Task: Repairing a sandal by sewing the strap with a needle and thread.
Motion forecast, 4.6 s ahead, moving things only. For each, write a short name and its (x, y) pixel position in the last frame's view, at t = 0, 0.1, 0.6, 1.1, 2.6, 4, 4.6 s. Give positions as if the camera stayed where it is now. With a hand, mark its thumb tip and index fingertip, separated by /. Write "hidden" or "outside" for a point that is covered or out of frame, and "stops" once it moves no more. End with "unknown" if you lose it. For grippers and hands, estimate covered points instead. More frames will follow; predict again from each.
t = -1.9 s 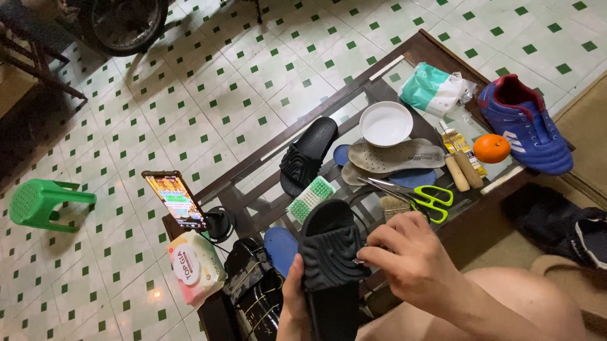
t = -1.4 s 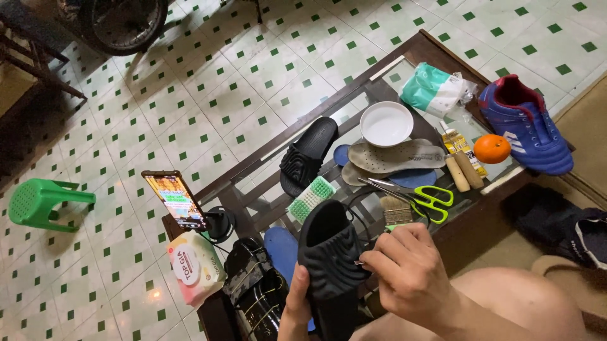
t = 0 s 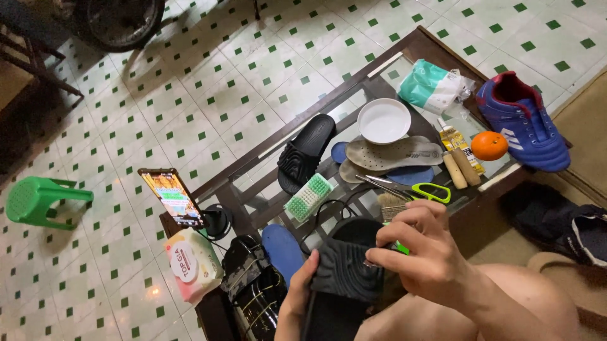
black slide sandal: (343, 284) (342, 289) (324, 295) (327, 299) (322, 303) stops
small dark red sandpaper piece: (372, 261) (371, 266) (374, 244) (362, 236) (367, 236) (359, 263) (358, 272)
left hand: (314, 253)/(341, 258) (318, 255)/(340, 257) (323, 267)/(335, 266) (325, 259)/(340, 266) (327, 265)/(356, 266) (328, 272)/(347, 265) (327, 265)/(353, 268)
right hand: (381, 254)/(372, 255) (378, 258)/(370, 261) (358, 275)/(358, 275) (346, 268)/(349, 271) (350, 278)/(353, 280) (339, 316)/(340, 313) (373, 281)/(353, 278)

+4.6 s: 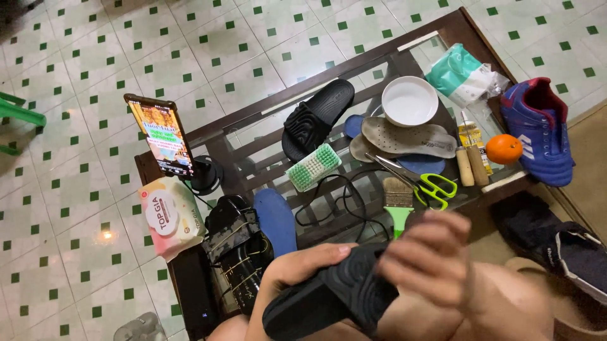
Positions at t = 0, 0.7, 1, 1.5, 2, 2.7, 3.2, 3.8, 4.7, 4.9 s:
black slide sandal: (332, 292) (339, 266) (339, 271) (330, 268) (337, 290) outside outside outside (317, 242) (309, 225)
small dark red sandpaper piece: (390, 263) (388, 275) (403, 250) hidden hidden hidden outside outside (369, 235) hidden
left hand: (343, 250)/(369, 257) (317, 245)/(322, 240) (335, 274)/(326, 238) (304, 228)/(318, 240) (304, 246)/(321, 265) outside outside outside (278, 219)/(307, 217) (274, 215)/(304, 200)
right hand: (403, 274)/(388, 269) (388, 274)/(387, 273) (399, 248)/(404, 253) (414, 267)/(416, 274) (419, 305)/(426, 314) outside outside outside (380, 240)/(373, 234) (350, 248)/(348, 249)

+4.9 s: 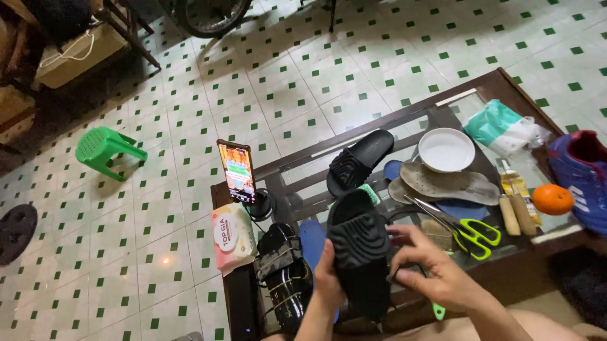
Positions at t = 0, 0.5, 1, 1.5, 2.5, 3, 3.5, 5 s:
black slide sandal: (360, 254) (374, 238) (383, 231) (388, 226) (393, 221) (394, 221) (387, 230) (361, 246)
left hand: (329, 243)/(356, 233) (260, 196)/(248, 183) (227, 151)/(226, 152) (259, 191)/(219, 169) (267, 181)/(222, 173) (261, 185)/(217, 182) (324, 241)/(327, 221) (328, 240)/(358, 230)
right hand: (399, 278)/(398, 278) (388, 268)/(383, 263) (395, 261)/(391, 254) (399, 258)/(395, 252) (406, 254)/(401, 247) (406, 253)/(401, 246) (400, 263)/(395, 258) (405, 245)/(399, 237)

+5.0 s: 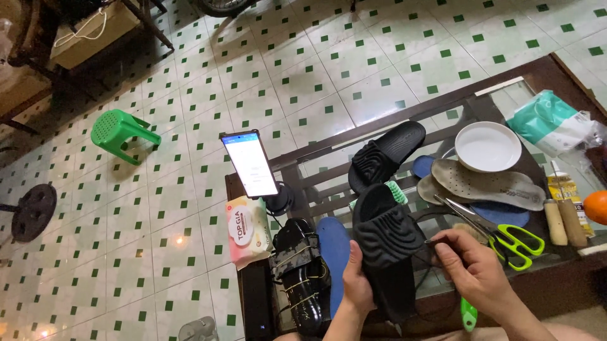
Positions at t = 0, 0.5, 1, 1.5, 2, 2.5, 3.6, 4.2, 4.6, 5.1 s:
small dark red sandpaper piece: (438, 243) (440, 247) (444, 251) (447, 252) (447, 254) stops
right hand: (437, 253)/(431, 243) (433, 256)/(427, 248) (434, 260)/(428, 249) (439, 259)/(434, 246) (437, 261)/(433, 249) (438, 263)/(434, 252) (435, 265)/(429, 256) stops

